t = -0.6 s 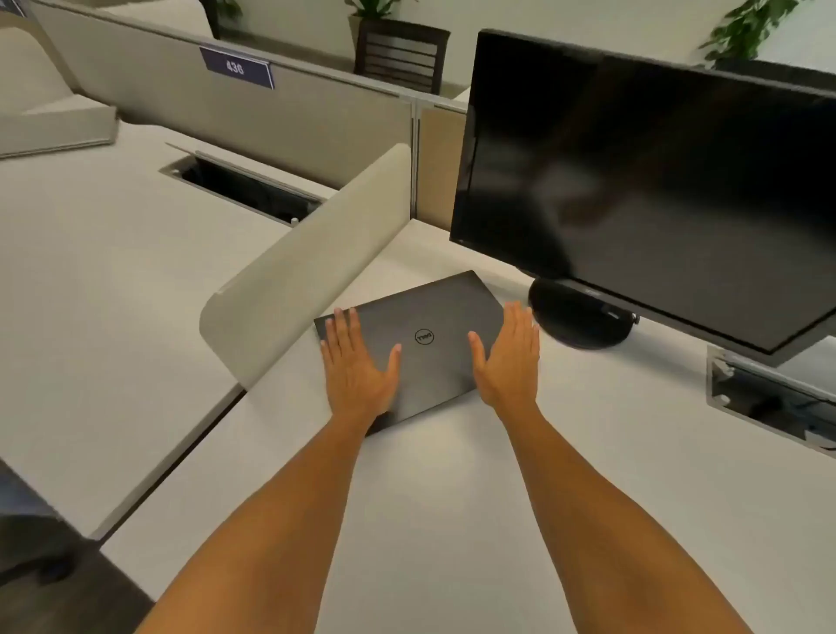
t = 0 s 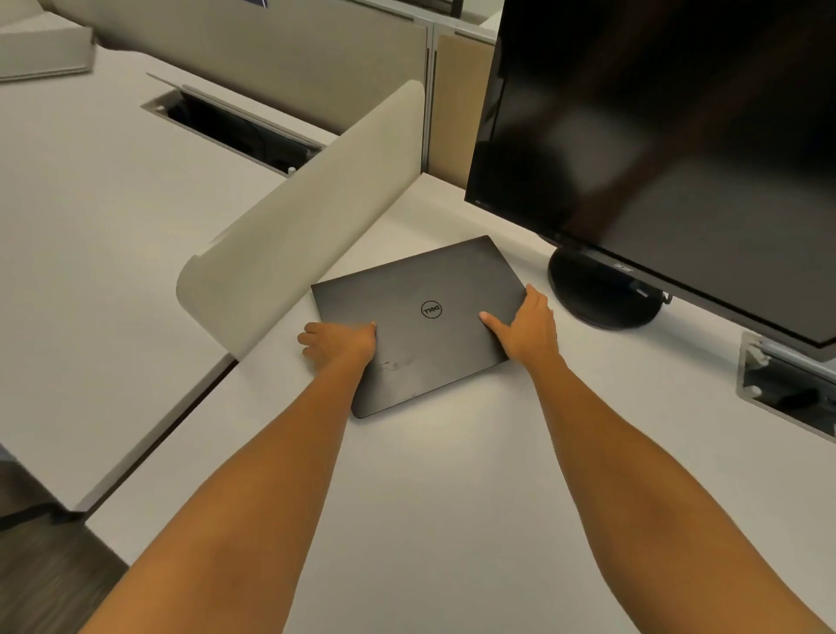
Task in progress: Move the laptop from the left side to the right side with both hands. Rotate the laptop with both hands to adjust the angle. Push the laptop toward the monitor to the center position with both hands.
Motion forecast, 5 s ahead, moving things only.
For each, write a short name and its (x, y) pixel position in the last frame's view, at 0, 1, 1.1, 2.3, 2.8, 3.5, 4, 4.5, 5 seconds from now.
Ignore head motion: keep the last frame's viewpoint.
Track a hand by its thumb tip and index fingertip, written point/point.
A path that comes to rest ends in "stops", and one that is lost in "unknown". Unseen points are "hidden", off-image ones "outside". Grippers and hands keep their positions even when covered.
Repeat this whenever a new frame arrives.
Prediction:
dark gray Dell laptop: (432, 316) (443, 365) (453, 375) (596, 545) (601, 531) (596, 524) (599, 526) (594, 529) (587, 529)
right hand: (481, 313)/(528, 290) (498, 381)/(532, 374) (510, 397)/(551, 390) (680, 601)/(744, 599) (694, 555)/(733, 529) (669, 500)/(740, 472) (627, 479)/(678, 424) (626, 485)/(678, 434) (632, 496)/(700, 461)

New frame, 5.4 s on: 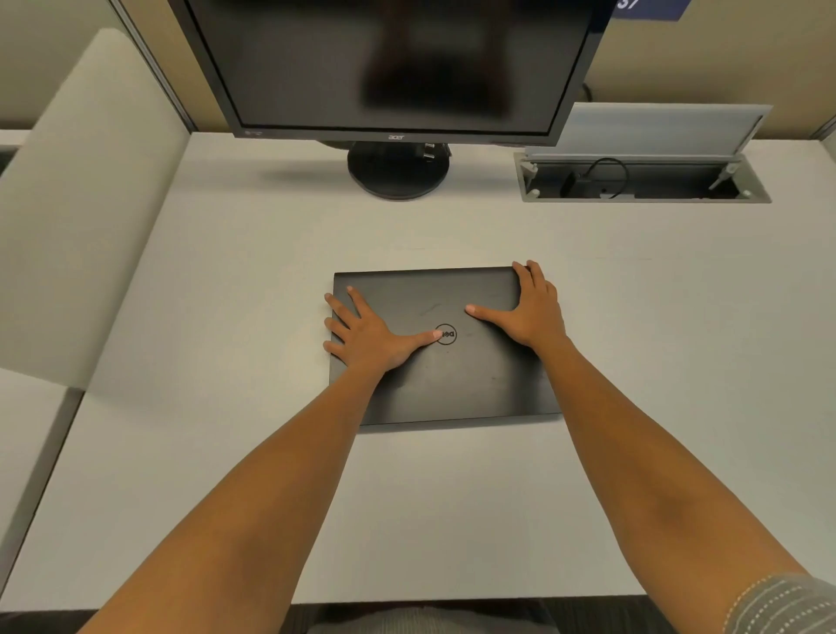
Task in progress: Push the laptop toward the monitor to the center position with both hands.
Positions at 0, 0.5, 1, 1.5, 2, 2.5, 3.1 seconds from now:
left hand: (445, 333)/(348, 288) (421, 322)/(349, 289) (427, 403)/(388, 328) (423, 423)/(394, 346) (402, 374)/(339, 331) (398, 386)/(335, 340) (395, 387)/(335, 342)
right hand: (470, 306)/(519, 264) (476, 324)/(526, 286) (491, 395)/(531, 337) (495, 422)/(533, 343) (516, 389)/(568, 328) (516, 396)/(565, 343) (515, 396)/(562, 346)

